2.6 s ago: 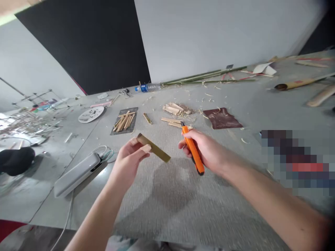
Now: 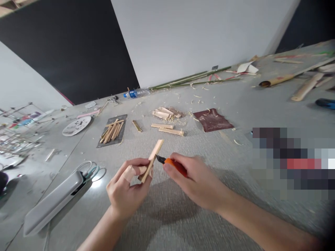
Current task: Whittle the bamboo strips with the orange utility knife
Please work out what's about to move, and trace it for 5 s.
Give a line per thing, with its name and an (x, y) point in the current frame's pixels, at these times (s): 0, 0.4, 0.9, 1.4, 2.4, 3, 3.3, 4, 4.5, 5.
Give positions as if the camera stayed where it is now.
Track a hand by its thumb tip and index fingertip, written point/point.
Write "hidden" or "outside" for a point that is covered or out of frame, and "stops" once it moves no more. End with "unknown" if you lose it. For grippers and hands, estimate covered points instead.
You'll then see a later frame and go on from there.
orange utility knife: (175, 167) (175, 167) (191, 140) (179, 165) (191, 148) (184, 160) (182, 162) (180, 166) (177, 170) (195, 145)
flat green-backed bamboo strip: (152, 160) (152, 162) (152, 163) (150, 161) (158, 171) (148, 159) (145, 156) (157, 166) (155, 166) (147, 159)
left hand: (148, 170)/(147, 173) (147, 171)/(147, 176) (149, 171)/(148, 176) (148, 167)/(146, 173) (153, 178)/(153, 188) (146, 165)/(144, 169) (144, 161)/(142, 164) (153, 172)/(152, 178) (150, 173)/(151, 181) (147, 165)/(142, 168)
right hand: (163, 165)/(179, 178) (162, 167)/(176, 178) (183, 137)/(192, 152) (168, 161)/(180, 175) (181, 143)/(192, 160) (171, 155)/(185, 172) (169, 157)/(185, 174) (166, 163)/(182, 179) (162, 167)/(178, 180) (185, 138)/(197, 155)

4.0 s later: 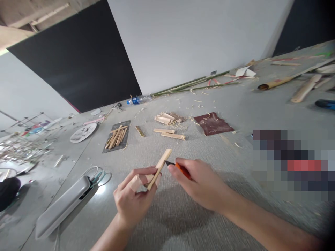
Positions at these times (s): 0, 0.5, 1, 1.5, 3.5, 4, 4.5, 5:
orange utility knife: (182, 169) (179, 173) (196, 149) (185, 160) (182, 162) (182, 162) (182, 162) (185, 159)
flat green-backed bamboo strip: (159, 169) (157, 169) (150, 163) (137, 160) (126, 181) (125, 167) (128, 166) (129, 168)
left hand: (155, 176)/(155, 182) (153, 176)/(154, 184) (150, 169)/(146, 172) (134, 156)/(131, 158) (124, 164)/(129, 178) (125, 153)/(129, 158) (127, 152)/(132, 157) (130, 153)/(135, 157)
right hand: (168, 167)/(184, 182) (164, 170)/(180, 183) (185, 142)/(198, 159) (184, 165)/(181, 157) unknown

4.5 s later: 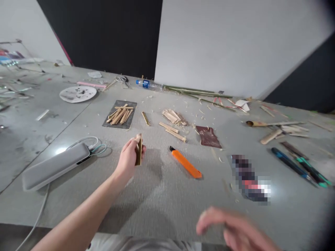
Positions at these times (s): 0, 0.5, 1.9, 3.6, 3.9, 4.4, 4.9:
orange utility knife: (185, 163) (184, 158) (186, 151) (186, 122) (187, 121) (184, 129) (187, 125)
flat green-backed bamboo strip: (139, 150) (140, 152) (159, 147) (161, 129) (163, 123) (169, 127) (175, 129)
left hand: (143, 138)/(143, 143) (143, 139)/(145, 143) (161, 153)/(160, 148) (165, 121)/(164, 122) (168, 115)/(168, 118) (173, 116)/(169, 131) (182, 123)/(173, 140)
right hand: (209, 207)/(196, 200) (177, 159)/(182, 157) (178, 148)/(184, 156) (177, 124)/(179, 121) (176, 122)/(178, 120) (178, 129)/(183, 135) (186, 121)/(186, 129)

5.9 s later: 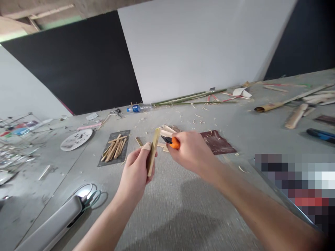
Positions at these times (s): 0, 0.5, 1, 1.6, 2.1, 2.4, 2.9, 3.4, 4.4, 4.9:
orange utility knife: (176, 144) (174, 149) (195, 127) (178, 144) (174, 151) (173, 149) (188, 130) (174, 148) (176, 142) (187, 132)
flat green-backed bamboo strip: (153, 152) (154, 154) (178, 171) (156, 155) (155, 155) (157, 157) (163, 162) (157, 158) (160, 160) (164, 161)
left hand: (152, 141)/(156, 156) (151, 141)/(156, 160) (177, 154)/(176, 179) (153, 142)/(160, 159) (153, 142)/(160, 161) (152, 144)/(159, 162) (163, 148)/(166, 167) (157, 144)/(160, 162) (161, 148)/(162, 173) (163, 148)/(165, 166)
right hand: (171, 146)/(177, 151) (168, 150)/(174, 157) (186, 129)/(192, 132) (173, 144)/(178, 151) (167, 148)/(173, 155) (168, 144)/(172, 152) (184, 131)/(188, 139) (170, 147)/(172, 152) (172, 140)/(177, 142) (179, 134)/(185, 136)

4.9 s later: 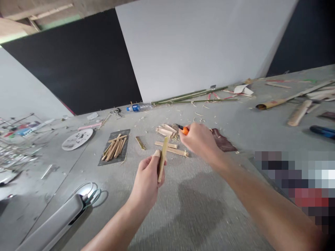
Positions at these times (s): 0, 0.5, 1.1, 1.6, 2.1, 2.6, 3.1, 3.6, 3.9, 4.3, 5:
orange utility knife: (186, 130) (170, 150) (171, 153) (188, 129) (175, 143) (169, 152) (195, 126) (182, 135) (172, 146) (168, 152) (192, 129)
flat green-backed bamboo strip: (163, 160) (153, 151) (154, 153) (167, 157) (157, 153) (153, 151) (180, 168) (158, 154) (155, 151) (154, 150) (188, 174)
left hand: (162, 147)/(164, 164) (151, 140)/(155, 157) (151, 143)/(154, 164) (165, 141)/(168, 163) (155, 139)/(159, 158) (150, 140)/(153, 161) (177, 154)/(177, 180) (158, 148)/(157, 162) (153, 144)/(157, 158) (152, 142)/(156, 159) (182, 160)/(176, 184)
right hand: (179, 133)/(184, 135) (168, 150)/(169, 156) (164, 149)/(168, 154) (182, 133)/(187, 130) (173, 143)/(175, 151) (165, 153)/(167, 157) (186, 131)/(191, 127) (176, 139)/(180, 135) (169, 146)/(172, 152) (166, 154)/(166, 157) (183, 136)/(187, 132)

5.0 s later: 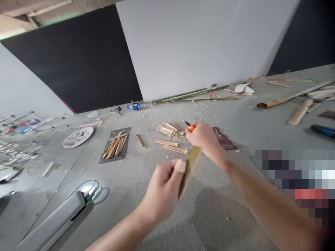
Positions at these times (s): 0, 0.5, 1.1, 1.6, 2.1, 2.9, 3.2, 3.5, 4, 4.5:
orange utility knife: (192, 128) (175, 143) (170, 149) (187, 130) (178, 139) (171, 147) (170, 150) (175, 138) (186, 137) (184, 141)
flat green-backed bamboo strip: (189, 172) (158, 152) (156, 151) (183, 171) (162, 156) (156, 150) (155, 150) (160, 163) (159, 155) (151, 150)
left hand: (183, 158)/(177, 182) (158, 143)/(159, 161) (155, 140)/(158, 157) (177, 154)/(173, 178) (162, 144)/(163, 163) (154, 141)/(158, 158) (154, 140)/(157, 158) (165, 148)/(163, 171) (157, 145)/(161, 161) (151, 141)/(155, 159)
right hand: (183, 134)/(187, 131) (169, 144)/(174, 146) (163, 152)/(171, 154) (180, 137)/(184, 134) (169, 140)/(173, 146) (167, 149)/(173, 155) (169, 153)/(171, 158) (173, 140)/(178, 138) (181, 136)/(179, 133) (177, 142)/(175, 141)

